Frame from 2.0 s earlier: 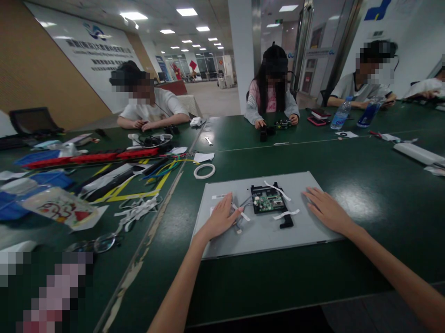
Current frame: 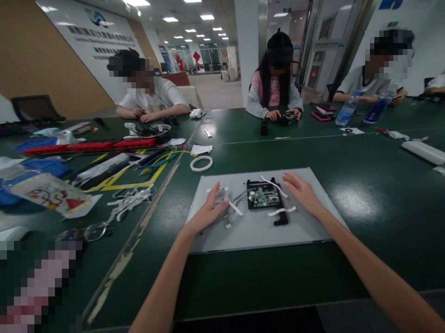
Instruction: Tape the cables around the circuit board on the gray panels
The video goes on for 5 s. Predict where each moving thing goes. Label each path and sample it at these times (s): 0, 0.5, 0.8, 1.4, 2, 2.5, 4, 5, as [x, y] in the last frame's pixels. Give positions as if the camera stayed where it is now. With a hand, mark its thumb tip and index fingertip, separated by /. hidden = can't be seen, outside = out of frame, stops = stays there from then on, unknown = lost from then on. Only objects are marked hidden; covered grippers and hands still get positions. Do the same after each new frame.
left hand: [227, 201]/[221, 183] [226, 198]/[220, 181] [235, 200]/[232, 182] [272, 188]/[273, 178] [273, 191]/[269, 177] [272, 190]/[269, 178] [278, 191]/[272, 183] [280, 195]/[274, 185]
right hand: [287, 185]/[283, 176] [283, 192]/[277, 185] [281, 196]/[275, 187] [280, 194]/[275, 187] [280, 193]/[274, 187] [281, 196]/[275, 186] [283, 197]/[273, 188] [283, 203]/[274, 189]

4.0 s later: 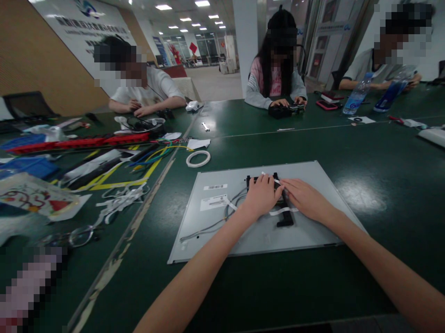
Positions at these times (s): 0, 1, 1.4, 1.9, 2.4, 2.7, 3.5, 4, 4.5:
left hand: [283, 187]/[276, 179] [285, 192]/[278, 181] [291, 202]/[279, 180] [288, 199]/[279, 180] [288, 204]/[280, 183] [288, 204]/[280, 184] [275, 188]/[278, 186] [275, 188]/[280, 186] [287, 194]/[285, 201]
right hand: [289, 194]/[278, 184] [289, 201]/[278, 185] [289, 202]/[279, 185] [289, 202]/[279, 184] [289, 202]/[280, 185] [291, 199]/[283, 188] [297, 197]/[287, 195] [299, 195]/[291, 198] [301, 205]/[296, 213]

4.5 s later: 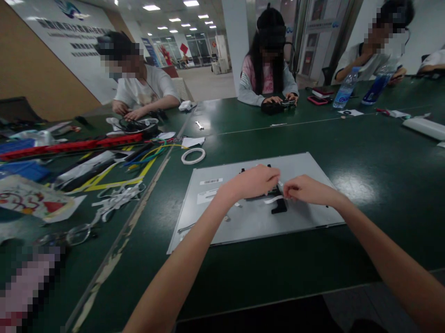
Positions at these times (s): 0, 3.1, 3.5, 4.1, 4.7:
left hand: [277, 181]/[276, 189] [224, 196]/[222, 194] [219, 193]/[223, 192] [222, 194]/[225, 193] [226, 205]/[224, 198]

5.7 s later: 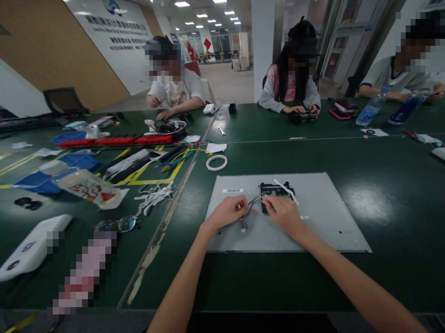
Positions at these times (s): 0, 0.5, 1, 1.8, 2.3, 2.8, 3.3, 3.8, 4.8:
white tape strip: [253, 201] [252, 205] [245, 213] [246, 215] [246, 216] stops
left hand: [247, 210]/[247, 213] [250, 219]/[249, 217] [241, 225]/[249, 221] [239, 224]/[247, 209] [238, 226]/[249, 208] [237, 228]/[249, 210] [244, 225]/[248, 210] [248, 225]/[250, 210] [244, 228]/[244, 208]
right hand: [267, 204]/[264, 201] [263, 213]/[257, 209] [257, 222]/[252, 220] [256, 225]/[251, 222] [255, 224]/[251, 223] [256, 224]/[249, 221] [255, 227]/[248, 223] [252, 269]/[248, 228] [256, 259]/[249, 229]

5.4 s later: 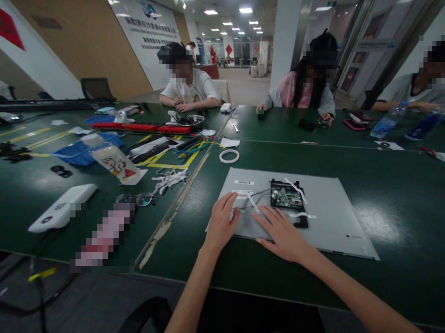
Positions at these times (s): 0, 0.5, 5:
gray flat panel: [286, 210] [337, 209] [414, 191]
circuit board in black frame with cables: [286, 197] [286, 197] [374, 176]
left hand: [237, 209]/[240, 195] [240, 213]/[248, 205] [245, 214]/[253, 211]
right hand: [261, 240]/[254, 216] [294, 212]/[294, 194] [382, 178]/[369, 184]

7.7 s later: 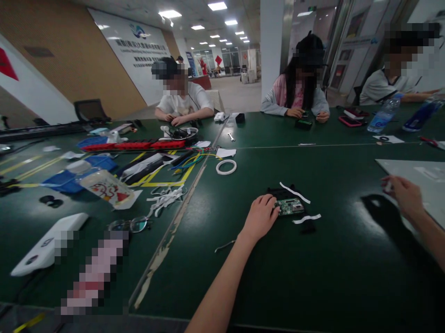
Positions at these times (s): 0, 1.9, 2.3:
left hand: [279, 208]/[279, 200] [283, 210]/[279, 196] [287, 216]/[279, 196]

